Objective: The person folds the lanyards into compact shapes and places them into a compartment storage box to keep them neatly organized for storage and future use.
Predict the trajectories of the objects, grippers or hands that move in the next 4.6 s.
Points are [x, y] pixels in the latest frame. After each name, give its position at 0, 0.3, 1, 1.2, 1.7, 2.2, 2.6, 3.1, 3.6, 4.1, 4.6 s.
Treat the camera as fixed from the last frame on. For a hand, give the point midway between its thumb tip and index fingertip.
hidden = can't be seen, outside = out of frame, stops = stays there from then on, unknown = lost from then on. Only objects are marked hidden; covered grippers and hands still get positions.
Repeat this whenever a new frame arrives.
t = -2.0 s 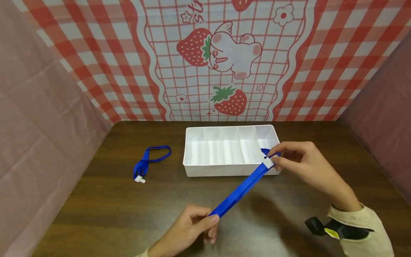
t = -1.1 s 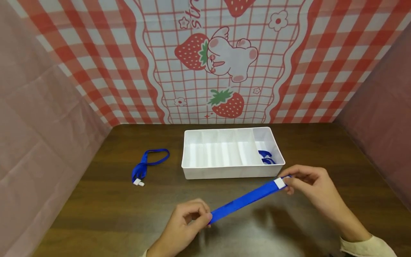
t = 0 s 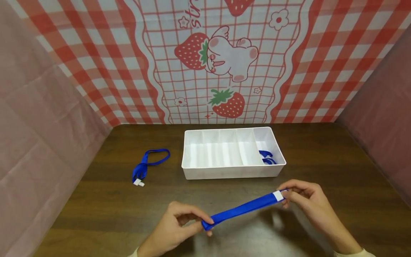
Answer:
blue lanyard with white clip: [243, 209] [242, 208] [244, 220] [243, 220] [235, 212] [232, 212] [226, 214] [215, 214] [212, 214] [206, 216] [215, 203]
left hand: [211, 222] [211, 217] [216, 229] [219, 225] [217, 208] [215, 210] [222, 208] [221, 206] [218, 206] [220, 208] [216, 202]
right hand: [284, 191] [282, 192] [276, 198] [274, 200] [265, 202] [255, 203] [245, 206] [225, 211] [221, 205] [220, 210] [232, 195]

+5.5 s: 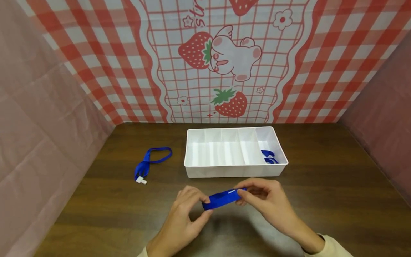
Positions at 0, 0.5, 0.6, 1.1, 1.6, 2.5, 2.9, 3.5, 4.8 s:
blue lanyard with white clip: [222, 199] [225, 206] [225, 206] [228, 207] [229, 210] [221, 209] [219, 211] [220, 208] [240, 174]
left hand: [216, 207] [213, 216] [213, 216] [221, 211] [221, 223] [221, 207] [222, 209] [220, 204] [206, 190]
right hand: [240, 189] [240, 193] [240, 193] [243, 191] [242, 193] [229, 202] [225, 206] [229, 206] [251, 179]

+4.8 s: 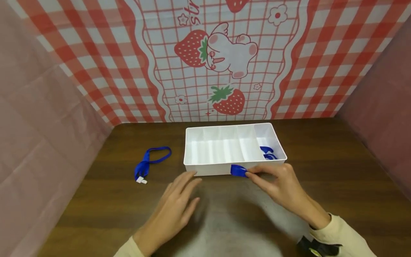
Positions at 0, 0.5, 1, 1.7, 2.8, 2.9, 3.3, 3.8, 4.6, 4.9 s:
blue lanyard with white clip: [239, 171] [227, 147] [225, 157] [229, 158] stops
blue lanyard with white clip: [146, 161] [146, 161] [146, 161] [146, 161] [144, 167] [144, 167] [143, 168] [148, 160] [175, 191] [189, 201]
left hand: [205, 188] [205, 179] [205, 181] [204, 177] [144, 184] [145, 184] [141, 180] [150, 163] [178, 174] [198, 184]
right hand: [250, 175] [236, 150] [232, 156] [240, 163] [240, 176] [241, 176] [241, 176] [240, 170] [242, 166] [222, 180]

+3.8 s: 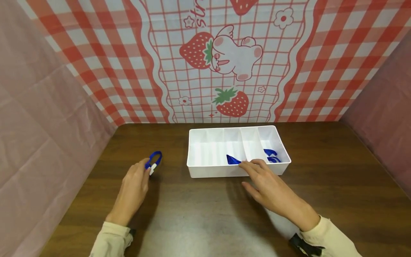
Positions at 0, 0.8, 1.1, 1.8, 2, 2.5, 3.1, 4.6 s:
blue lanyard with white clip: [152, 161] [179, 193] [193, 203] [232, 204] [232, 209] [229, 181] [227, 190] [226, 193]
left hand: [154, 164] [181, 175] [202, 186] [230, 186] [226, 182] [206, 173] [178, 186] [156, 193]
right hand: [244, 173] [246, 169] [226, 183] [229, 192] [233, 189] [239, 187] [255, 198] [305, 196]

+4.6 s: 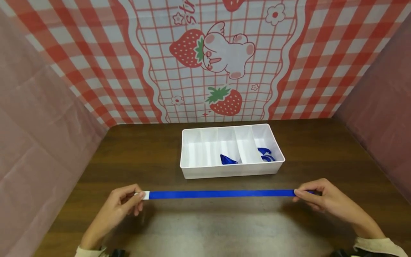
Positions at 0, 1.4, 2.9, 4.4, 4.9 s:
blue lanyard with white clip: [220, 194] [226, 195] [216, 203] [222, 207] [208, 229]
left hand: [147, 197] [154, 195] [134, 203] [154, 189] [186, 184]
right hand: [299, 195] [303, 187] [295, 194] [298, 195] [250, 199]

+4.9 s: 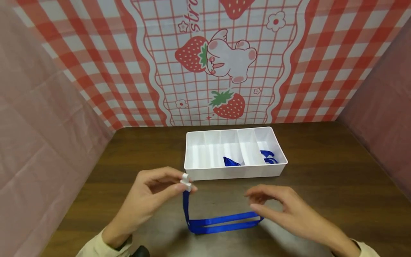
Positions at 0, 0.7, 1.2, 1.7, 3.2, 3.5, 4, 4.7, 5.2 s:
blue lanyard with white clip: [211, 226] [207, 188] [217, 196] [211, 193] [214, 204] [215, 205] [219, 211] [219, 216] [220, 216]
left hand: [190, 183] [190, 165] [166, 188] [145, 188] [139, 202] [151, 197] [169, 193] [201, 192] [233, 189]
right hand: [252, 199] [218, 195] [251, 201] [281, 196] [294, 195] [293, 195] [285, 191] [272, 194] [258, 189]

